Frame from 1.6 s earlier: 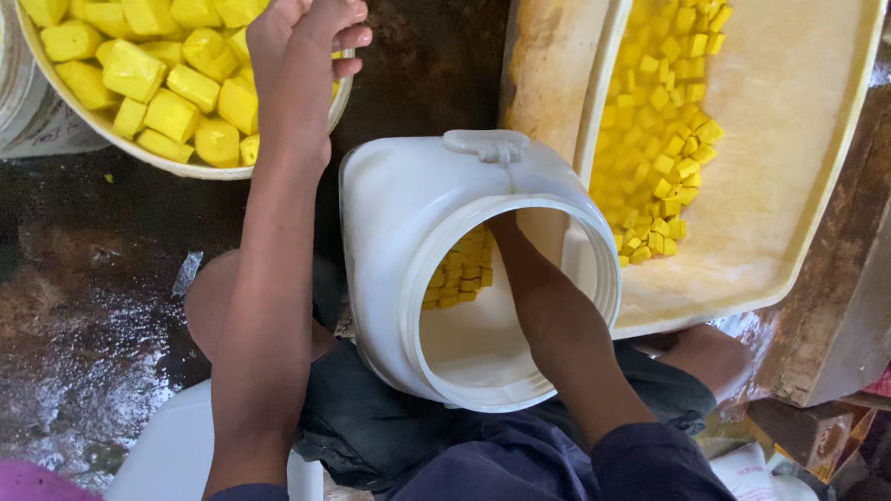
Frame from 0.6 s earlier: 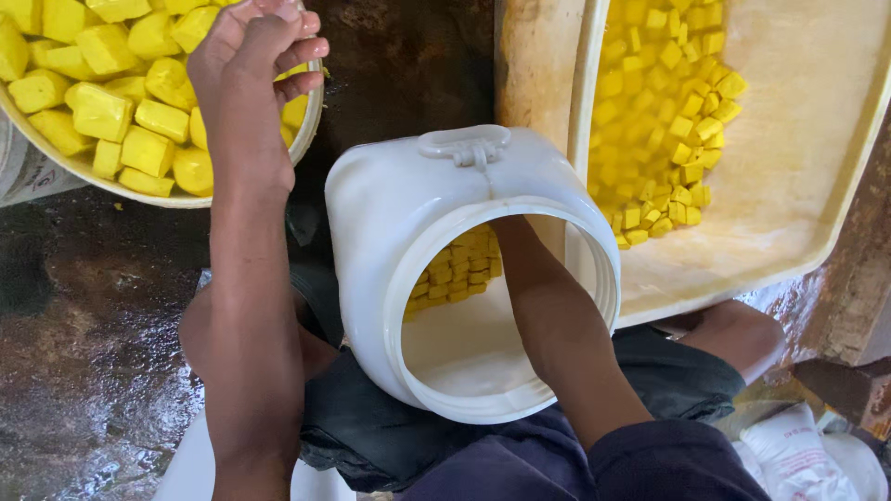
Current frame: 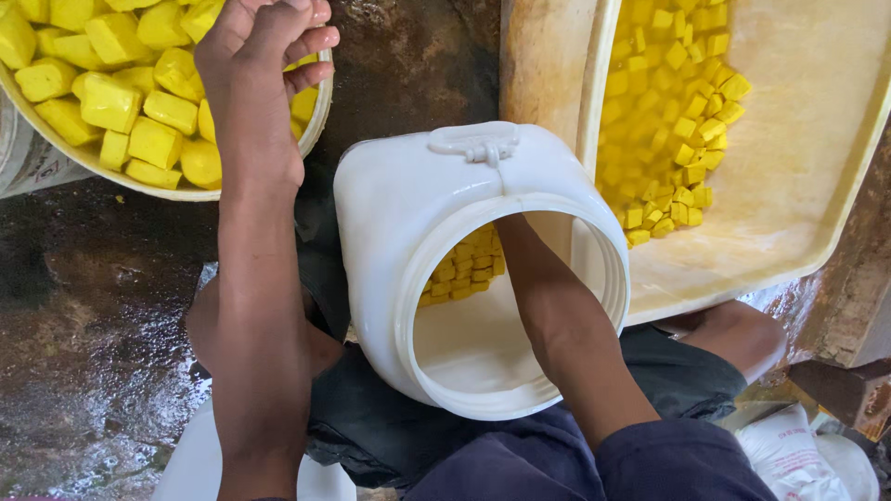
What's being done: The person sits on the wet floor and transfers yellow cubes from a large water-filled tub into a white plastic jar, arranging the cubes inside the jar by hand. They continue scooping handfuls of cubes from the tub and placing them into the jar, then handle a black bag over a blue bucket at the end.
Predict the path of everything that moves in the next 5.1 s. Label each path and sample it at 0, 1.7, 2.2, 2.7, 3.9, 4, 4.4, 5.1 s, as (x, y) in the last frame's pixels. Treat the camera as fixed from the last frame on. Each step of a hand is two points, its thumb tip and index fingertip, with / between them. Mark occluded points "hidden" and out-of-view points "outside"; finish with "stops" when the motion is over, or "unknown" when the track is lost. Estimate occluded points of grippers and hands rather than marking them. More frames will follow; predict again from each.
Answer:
right hand: (461, 180)/(474, 140) (460, 174)/(474, 140) (458, 179)/(470, 145) (428, 242)/(430, 211) (400, 310)/(401, 291) (399, 309)/(401, 290) (405, 308)/(407, 290) (399, 314)/(400, 299)

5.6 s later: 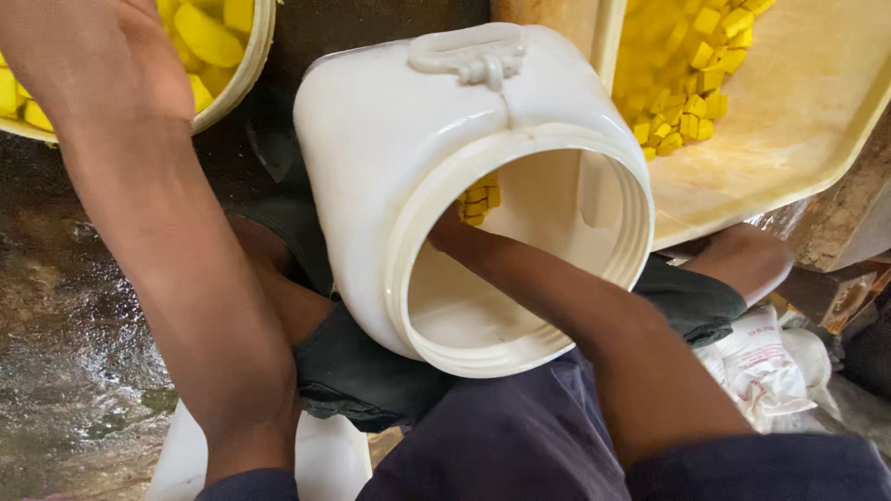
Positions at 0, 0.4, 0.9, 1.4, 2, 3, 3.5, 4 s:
right hand: (386, 237)/(385, 220) (551, 189)/(533, 153) (549, 33)/(548, 11) (494, 49)/(489, 13) outside outside outside outside

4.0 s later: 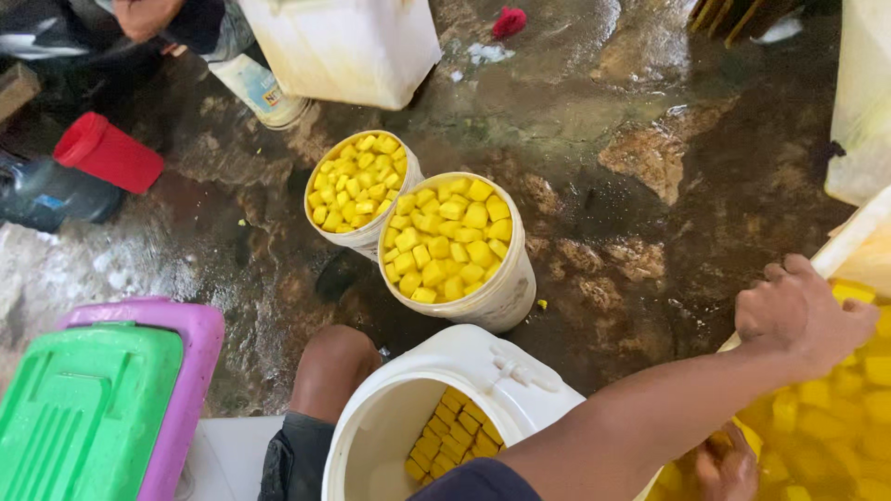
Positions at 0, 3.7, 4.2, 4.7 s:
right hand: (727, 413)/(775, 432) outside outside outside/(541, 500)

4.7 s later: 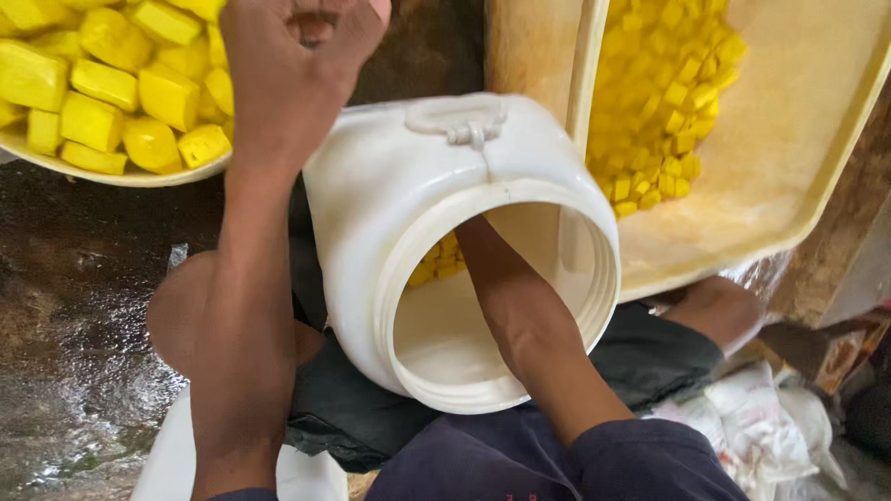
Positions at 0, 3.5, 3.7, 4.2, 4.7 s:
left hand: (369, 8)/(364, 8) outside outside (304, 47)/(296, 32) (284, 71)/(278, 56)
right hand: (432, 192)/(430, 169) (411, 250)/(405, 225) (449, 302)/(425, 262) (581, 89)/(576, 67) (562, 94)/(575, 76)

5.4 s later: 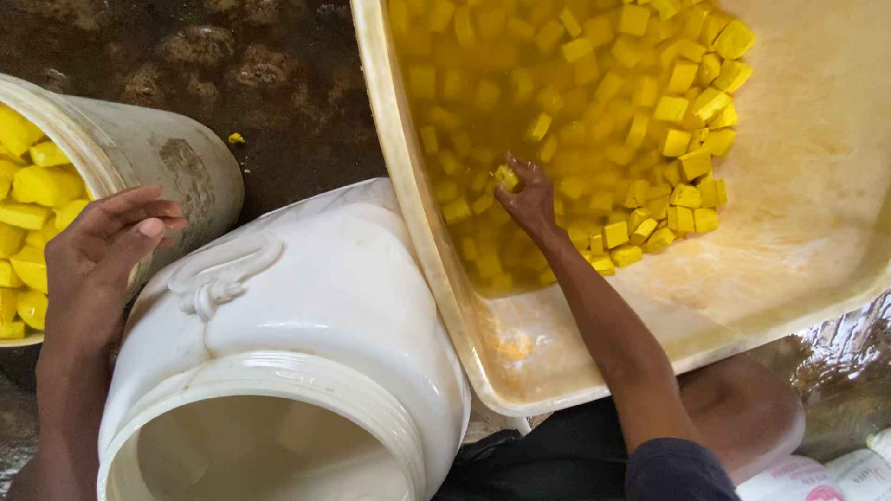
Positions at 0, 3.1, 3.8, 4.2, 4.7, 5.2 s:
right hand: (493, 187)/(503, 159) (374, 388)/(376, 357) (355, 371)/(359, 351) (554, 346)/(531, 325) (512, 238)/(493, 216) (486, 193)/(480, 177)

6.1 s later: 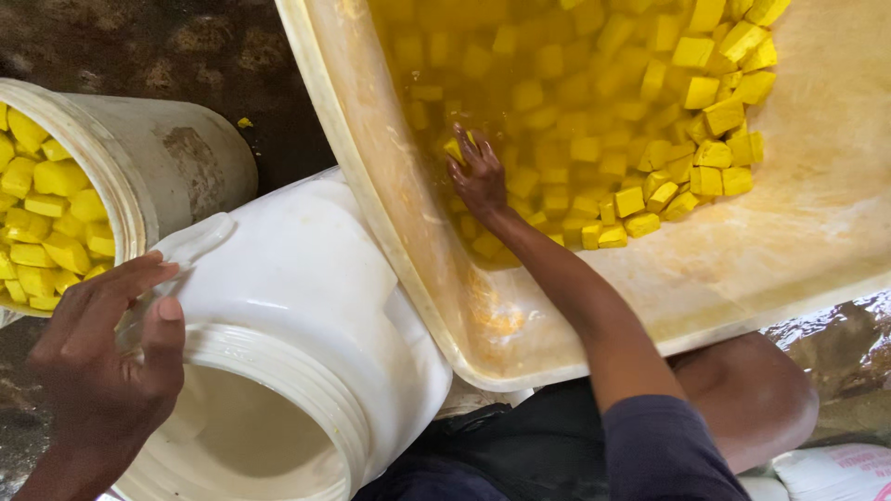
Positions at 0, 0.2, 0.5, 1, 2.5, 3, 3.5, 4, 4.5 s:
white plastic jar: (278, 348) (278, 348) (278, 348) (253, 364) (255, 329) (185, 352) (209, 339) (228, 323) (224, 322)
handful of yellow cubes: (458, 146) (443, 146) (448, 142) (434, 153) (502, 202) (310, 405) hidden hidden hidden
left hand: (171, 298)/(164, 279) (171, 295)/(163, 279) (173, 301)/(165, 278) (190, 267)/(169, 249) (345, 406)/(301, 398) (46, 342)/(4, 331) (87, 359)/(89, 334) (102, 368)/(109, 343) (102, 368)/(108, 344)
right hand: (447, 164)/(454, 125) (433, 159)/(435, 121) (435, 144)/(446, 114) (423, 192)/(421, 103) (494, 220)/(497, 182) (322, 475)/(297, 353) (345, 339)/(319, 312) (299, 263)/(292, 262) (409, 258)/(419, 237)

